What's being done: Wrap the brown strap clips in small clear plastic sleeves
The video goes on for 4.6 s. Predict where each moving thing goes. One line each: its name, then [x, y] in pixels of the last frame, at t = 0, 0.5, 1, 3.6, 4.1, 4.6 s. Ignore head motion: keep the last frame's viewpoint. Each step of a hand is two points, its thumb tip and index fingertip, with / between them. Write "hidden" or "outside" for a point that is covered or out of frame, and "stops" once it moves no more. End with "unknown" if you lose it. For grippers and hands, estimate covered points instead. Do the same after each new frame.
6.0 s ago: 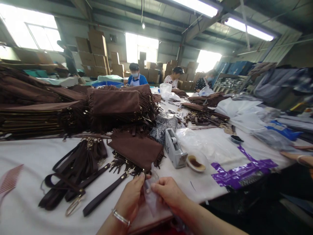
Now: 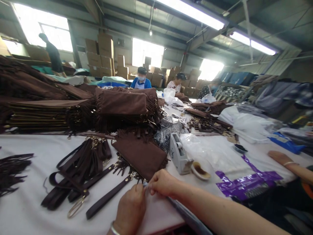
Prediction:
brown wrist strap with metal clip: [183, 211] [188, 207] [192, 203] hidden hidden hidden
brown wrist strap with metal clip: [107, 198] [107, 198] [107, 198] [107, 198] [100, 201] [146, 192]
left hand: [141, 190]/[142, 195] [144, 183]/[145, 193] [145, 183]/[145, 194] unknown

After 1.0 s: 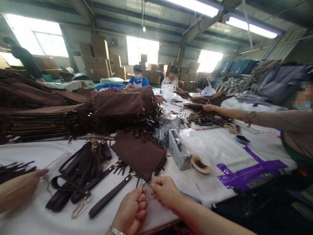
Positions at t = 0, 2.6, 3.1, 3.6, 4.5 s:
brown wrist strap with metal clip: [109, 196] [109, 196] [104, 201] [149, 189] [142, 194]

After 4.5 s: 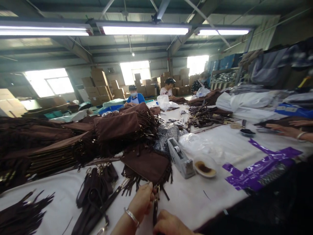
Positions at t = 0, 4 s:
right hand: outside [179, 168]/[179, 174]

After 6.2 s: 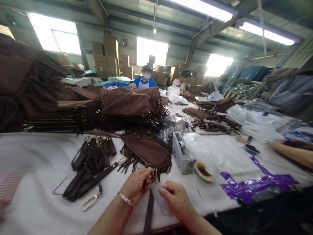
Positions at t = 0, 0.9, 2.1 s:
brown wrist strap with metal clip: [149, 210] [150, 207] [140, 188]
small clear plastic sleeve: [160, 198] [160, 193] [140, 186]
left hand: [152, 168]/[153, 172] [153, 167]/[152, 172] [138, 174]/[136, 182]
right hand: [160, 190]/[161, 197] [163, 191]/[165, 194] [146, 184]/[145, 190]

